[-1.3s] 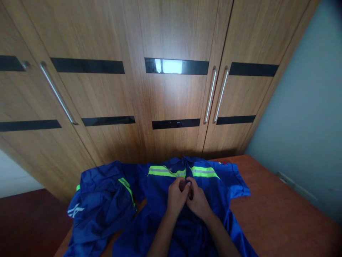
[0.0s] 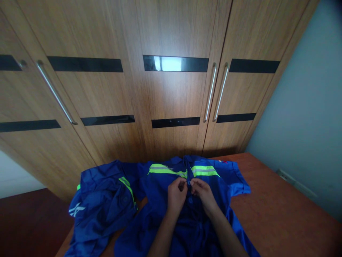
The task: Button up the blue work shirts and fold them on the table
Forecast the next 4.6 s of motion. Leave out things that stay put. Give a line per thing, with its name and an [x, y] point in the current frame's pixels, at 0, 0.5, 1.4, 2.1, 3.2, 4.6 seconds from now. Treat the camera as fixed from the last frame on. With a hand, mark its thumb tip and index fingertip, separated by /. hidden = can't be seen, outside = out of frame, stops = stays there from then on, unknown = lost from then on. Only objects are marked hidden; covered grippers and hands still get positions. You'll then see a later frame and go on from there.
left hand: [187, 183]/[188, 184] [191, 190]/[195, 190] [185, 163]/[187, 162] [183, 160]/[183, 161] [181, 173]/[182, 174] [183, 174]/[183, 174]
right hand: [191, 181]/[190, 185] [194, 175]/[193, 174] [197, 172]/[196, 166] [198, 173]/[196, 165] [188, 185]/[183, 172] [187, 172]/[186, 173]

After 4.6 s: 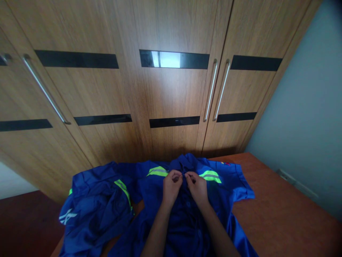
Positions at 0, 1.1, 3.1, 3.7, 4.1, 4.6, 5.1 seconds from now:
blue work shirt with reflective stripe: [186, 213] [188, 215] [189, 207] [186, 215] [184, 226] [192, 230] [192, 229]
left hand: [182, 176]/[182, 177] [184, 182]/[187, 182] [166, 127]/[166, 116] [180, 188]/[182, 187] [184, 203]/[180, 191] [173, 214]/[173, 199] [139, 237]/[140, 223]
right hand: [186, 174]/[185, 176] [180, 161]/[182, 160] unknown

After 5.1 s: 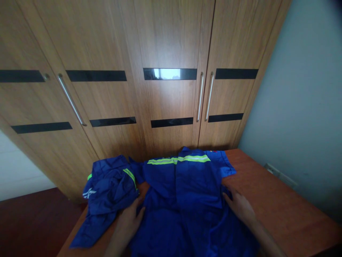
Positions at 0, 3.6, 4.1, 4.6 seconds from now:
blue work shirt with reflective stripe: [184, 203] [191, 200] [185, 197] [185, 198]
left hand: [143, 206]/[144, 199] [151, 161]/[148, 161] [132, 158]/[135, 160] [135, 163]/[133, 165]

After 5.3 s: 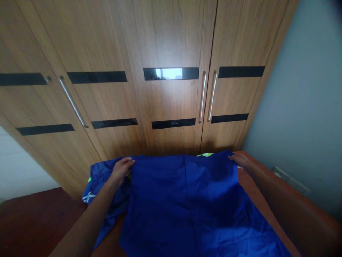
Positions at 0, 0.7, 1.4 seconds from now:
blue work shirt with reflective stripe: [190, 198] [189, 202] [192, 206]
left hand: [137, 161]/[133, 162] [143, 175]/[141, 169] [138, 223]/[136, 232]
right hand: [228, 156]/[229, 158] [233, 174]/[233, 179] [250, 201]/[248, 206]

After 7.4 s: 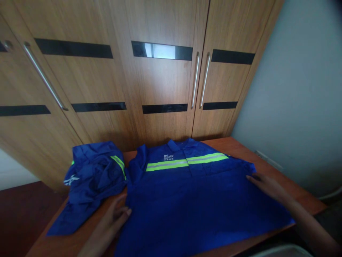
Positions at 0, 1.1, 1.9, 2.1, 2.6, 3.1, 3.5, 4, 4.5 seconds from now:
right hand: [247, 176]/[248, 178] [198, 214]/[192, 193] [211, 183]/[211, 172] [188, 194]/[184, 181] [186, 195]/[182, 183] stops

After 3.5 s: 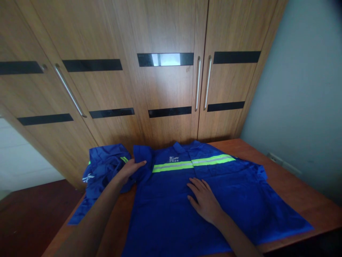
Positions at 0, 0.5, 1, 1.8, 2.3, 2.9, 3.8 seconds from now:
blue work shirt with reflective stripe: [198, 190] [198, 189] [197, 190] [197, 190] [194, 190] [189, 191] [190, 190]
left hand: [147, 160]/[146, 160] [147, 158]/[144, 159] [136, 159]/[134, 162] [165, 173]/[163, 169] [167, 182]/[163, 171] [159, 185]/[157, 173] unknown

